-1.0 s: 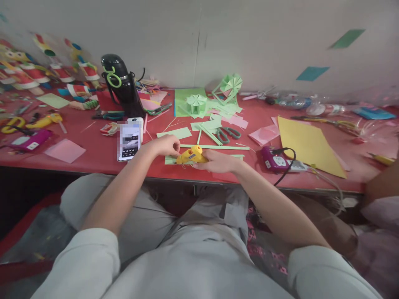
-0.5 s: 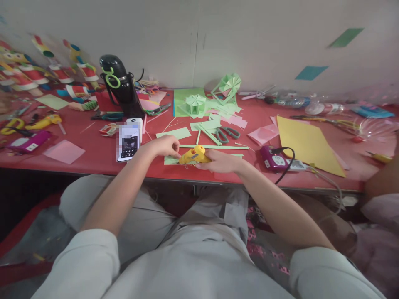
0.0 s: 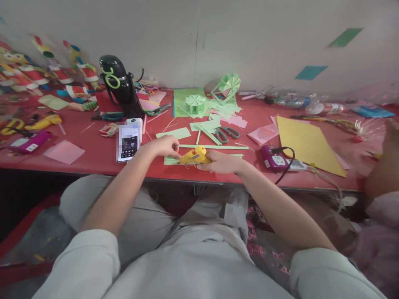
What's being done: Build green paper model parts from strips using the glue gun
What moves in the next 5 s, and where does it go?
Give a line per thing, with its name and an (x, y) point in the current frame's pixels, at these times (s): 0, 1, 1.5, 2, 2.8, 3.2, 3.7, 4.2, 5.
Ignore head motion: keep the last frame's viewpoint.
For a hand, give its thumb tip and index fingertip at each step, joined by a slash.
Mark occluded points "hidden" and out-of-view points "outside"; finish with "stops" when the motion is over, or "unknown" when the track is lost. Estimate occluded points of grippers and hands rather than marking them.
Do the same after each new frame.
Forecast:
right hand: (198, 169)/(200, 167) (202, 168)/(208, 167) (203, 161)/(202, 144) (205, 165)/(202, 151) (207, 167)/(202, 157) (207, 167)/(201, 158) (206, 167)/(202, 157) (205, 167)/(201, 157) (208, 166)/(204, 157)

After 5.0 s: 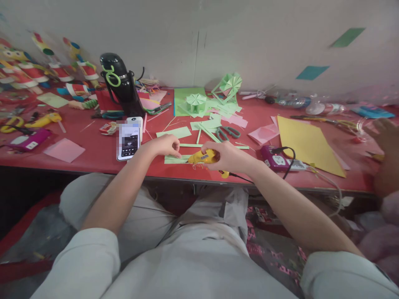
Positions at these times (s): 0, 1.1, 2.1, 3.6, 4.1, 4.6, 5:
yellow glue gun: (204, 156) (213, 156) (219, 156) (251, 154) (272, 135) (254, 122) (253, 124)
long folded green paper strip: (198, 160) (198, 160) (198, 160) (201, 159) (206, 153) (203, 158) (206, 158)
right hand: (208, 165)/(205, 156) (219, 165)/(214, 156) (226, 163)/(219, 155) (254, 163)/(248, 153) (265, 143)/(273, 133) (248, 126)/(257, 119) (246, 128)/(261, 119)

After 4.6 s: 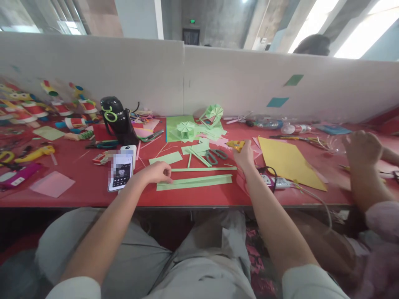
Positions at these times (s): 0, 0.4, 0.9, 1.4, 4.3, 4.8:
left hand: (173, 183)/(167, 180) (173, 182)/(169, 181) (173, 182)/(169, 181) (170, 182)/(170, 181) (172, 187)/(174, 188) (171, 182)/(174, 184)
right hand: (233, 149)/(240, 142) (232, 151)/(243, 142) (235, 147)/(240, 140) (226, 149)/(224, 147) (197, 101)/(194, 101) (231, 110)/(236, 109)

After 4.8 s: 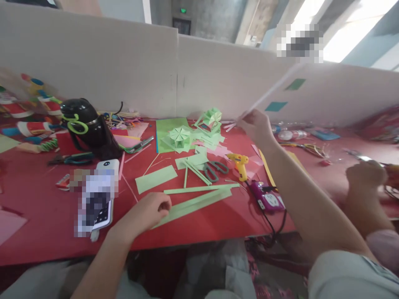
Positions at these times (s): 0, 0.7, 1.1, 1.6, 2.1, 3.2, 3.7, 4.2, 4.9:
long translucent glue stick: (274, 88) (354, 173) (350, 177) (324, 189) (319, 191) (304, 147) (296, 141) (284, 157) (300, 194)
right hand: (234, 119)/(239, 118) (259, 158)/(262, 158) (260, 160)/(261, 158) (254, 159)/(256, 163) (252, 161)/(255, 164) (242, 150)/(241, 155) (244, 151)/(244, 158) (243, 150)/(244, 156) (239, 156)/(240, 157)

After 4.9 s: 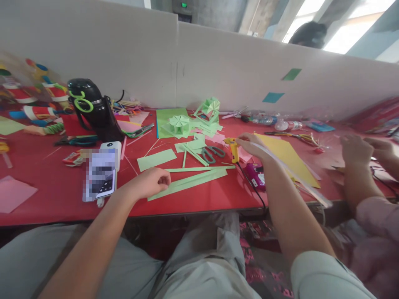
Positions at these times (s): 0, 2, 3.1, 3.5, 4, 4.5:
long translucent glue stick: (290, 172) (281, 152) (277, 120) (291, 171) (298, 143) (298, 165)
right hand: (235, 140)/(236, 141) (241, 140)/(244, 150) (240, 137)/(243, 148) (239, 144)/(241, 144) (240, 142)/(244, 149) (236, 146)/(241, 140)

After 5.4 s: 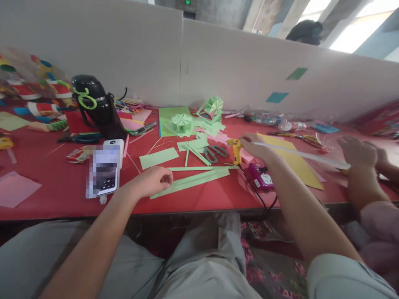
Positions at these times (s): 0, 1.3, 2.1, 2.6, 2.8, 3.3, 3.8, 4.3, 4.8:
yellow glue gun: (236, 146) (246, 139) (214, 174) (215, 173) (217, 173) (223, 173) (231, 172) (241, 171) (247, 170)
long translucent glue stick: (296, 154) (300, 197) (303, 140) (293, 143) (288, 146) (305, 146) (321, 149) (335, 154) (340, 156)
right hand: (242, 141)/(241, 144) (235, 147)/(236, 148) (213, 186)/(217, 186) (215, 185)/(216, 182) (217, 185)/(219, 184) (224, 186)/(219, 178) (230, 184)/(224, 178) (237, 182)/(231, 177) (241, 182)/(238, 178)

